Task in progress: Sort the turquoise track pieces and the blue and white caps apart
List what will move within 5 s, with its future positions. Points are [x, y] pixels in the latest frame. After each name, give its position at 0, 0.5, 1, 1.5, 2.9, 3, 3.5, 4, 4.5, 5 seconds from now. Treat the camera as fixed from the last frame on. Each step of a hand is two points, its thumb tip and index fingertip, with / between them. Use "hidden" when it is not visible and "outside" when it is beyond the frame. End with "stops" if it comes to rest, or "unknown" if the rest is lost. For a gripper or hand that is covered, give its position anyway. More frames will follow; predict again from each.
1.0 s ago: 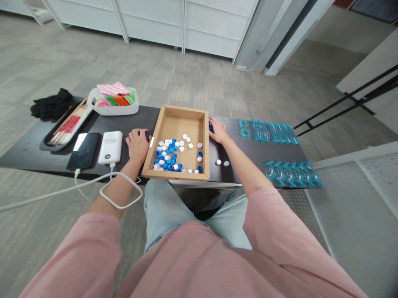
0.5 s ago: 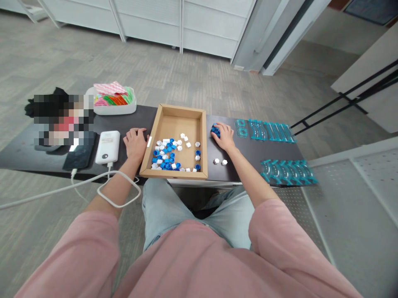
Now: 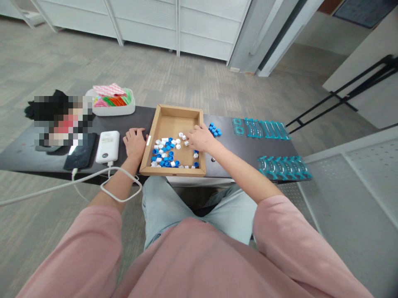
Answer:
white cap: [187, 143] [205, 133] [235, 157] [215, 154] [218, 153] [218, 153] hidden hidden hidden hidden
white cap: [191, 143] [191, 143] [191, 143] [191, 143] [236, 157] [236, 157] [219, 156] [220, 156] [221, 156] hidden
white cap: [195, 156] [195, 156] [195, 156] [195, 156] [195, 156] [195, 156] [195, 156] [195, 156] [219, 145] [226, 159]
white cap: [222, 159] [222, 159] [222, 159] [216, 158] stops
right hand: [190, 143]/[189, 141] [202, 133]/[198, 134] [230, 161]/[235, 156] [209, 159]/[210, 149] [232, 156]/[236, 155] [231, 159]/[235, 155] [213, 157]/[213, 147] [195, 157]/[192, 157] [219, 149]/[216, 145] [220, 164]/[222, 152]

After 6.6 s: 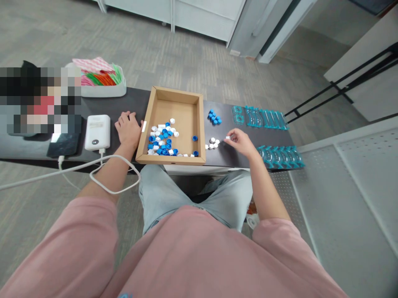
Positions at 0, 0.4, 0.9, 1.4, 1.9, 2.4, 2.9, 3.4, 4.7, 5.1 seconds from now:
white cap: [228, 137] [222, 146] [215, 145] hidden hidden hidden hidden hidden hidden hidden
blue cap: [195, 138] [195, 138] [195, 138] [195, 138] [194, 137] [224, 129] [216, 123] [213, 114] hidden hidden
white cap: [172, 121] [172, 121] [172, 121] [172, 121] [172, 121] [172, 121] [172, 121] [172, 121] [235, 141] [221, 144]
white cap: [207, 147] [207, 147] [213, 142] hidden hidden hidden hidden hidden hidden hidden
right hand: [222, 140]/[227, 138] [209, 156]/[218, 135] [206, 145]/[207, 137] [194, 139]/[191, 137] [189, 140]/[186, 140] [222, 130]/[224, 129] [212, 125]/[219, 114] [207, 111]/[207, 106] [232, 140]/[236, 141] [229, 138]/[229, 135]

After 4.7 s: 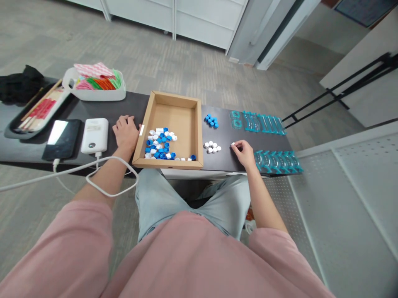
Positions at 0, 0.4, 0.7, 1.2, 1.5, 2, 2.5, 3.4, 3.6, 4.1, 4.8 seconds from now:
white cap: [233, 145] [219, 148] hidden hidden hidden hidden hidden hidden hidden hidden hidden
white cap: [175, 137] [175, 137] [175, 137] [175, 138] [223, 134] [224, 147] [222, 146] [222, 146] [222, 146] hidden hidden
white cap: [172, 134] [172, 134] [172, 134] [172, 134] [172, 134] [172, 134] [172, 134] [231, 135] [237, 146] [223, 150] [218, 150]
right hand: [230, 144]/[234, 146] [227, 142]/[227, 139] [204, 138]/[201, 135] [176, 140]/[169, 138] [220, 134]/[221, 135] [225, 153]/[230, 146] [188, 141]/[185, 138] [228, 135]/[233, 136] [234, 147]/[239, 145] [221, 156]/[224, 144] [212, 152]/[218, 140]

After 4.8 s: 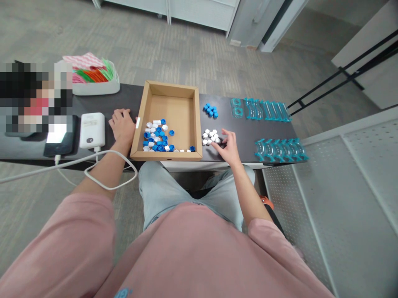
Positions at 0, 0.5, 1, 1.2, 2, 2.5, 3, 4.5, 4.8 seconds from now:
white cap: [165, 127] [164, 128] [217, 121] [229, 137] [224, 139] [221, 140] stops
blue cap: [172, 132] [172, 132] [172, 132] [172, 132] [172, 132] [174, 127] [225, 122] hidden hidden
blue cap: [164, 122] [164, 122] [164, 122] [164, 122] [164, 122] [164, 122] [164, 122] [167, 126] [184, 117]
right hand: [211, 143]/[218, 130] [167, 131]/[160, 129] [213, 124]/[212, 119] [228, 136]/[230, 136] [205, 132]/[204, 127] [176, 129]/[170, 128] [223, 123]/[226, 122] [167, 129]/[162, 127] [184, 120]/[178, 118]

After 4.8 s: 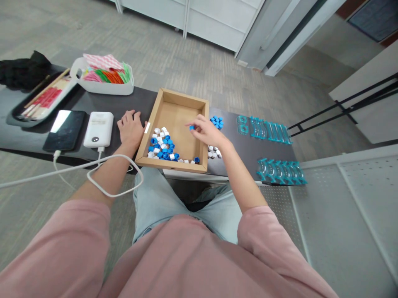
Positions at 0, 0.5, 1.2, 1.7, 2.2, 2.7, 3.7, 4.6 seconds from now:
blue cap: [192, 127] [228, 136] hidden hidden hidden hidden hidden hidden
white cap: [167, 133] [167, 133] [167, 133] [165, 134] [215, 131] [237, 152] hidden hidden
white cap: hidden hidden hidden hidden [162, 134] [162, 134] [162, 134] [239, 145]
right hand: [192, 131]/[186, 128] [223, 138]/[227, 133] [210, 124]/[212, 117] [165, 136]/[163, 135] [212, 135]/[213, 131] [234, 152]/[239, 155] [176, 137]/[171, 132] [235, 142]/[235, 140]

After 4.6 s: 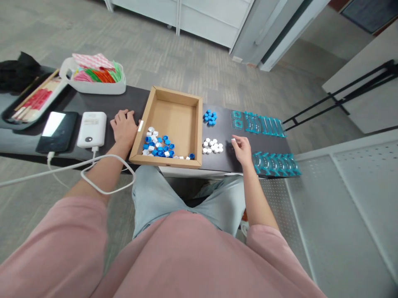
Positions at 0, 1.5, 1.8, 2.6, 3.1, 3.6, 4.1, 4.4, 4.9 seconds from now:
white cap: [233, 140] [223, 136] [227, 136] [218, 140] [218, 140] hidden hidden hidden hidden
white cap: [155, 133] [155, 133] [155, 133] [155, 133] [155, 133] [155, 133] [168, 125] [209, 123] [226, 145]
right hand: [230, 137]/[230, 135] [223, 143]/[219, 134] [226, 142]/[225, 133] [224, 145]/[220, 137] [232, 134]/[230, 129] [154, 134]/[152, 130] [167, 128]/[165, 124] [207, 126]/[207, 121] [229, 145]/[229, 140]

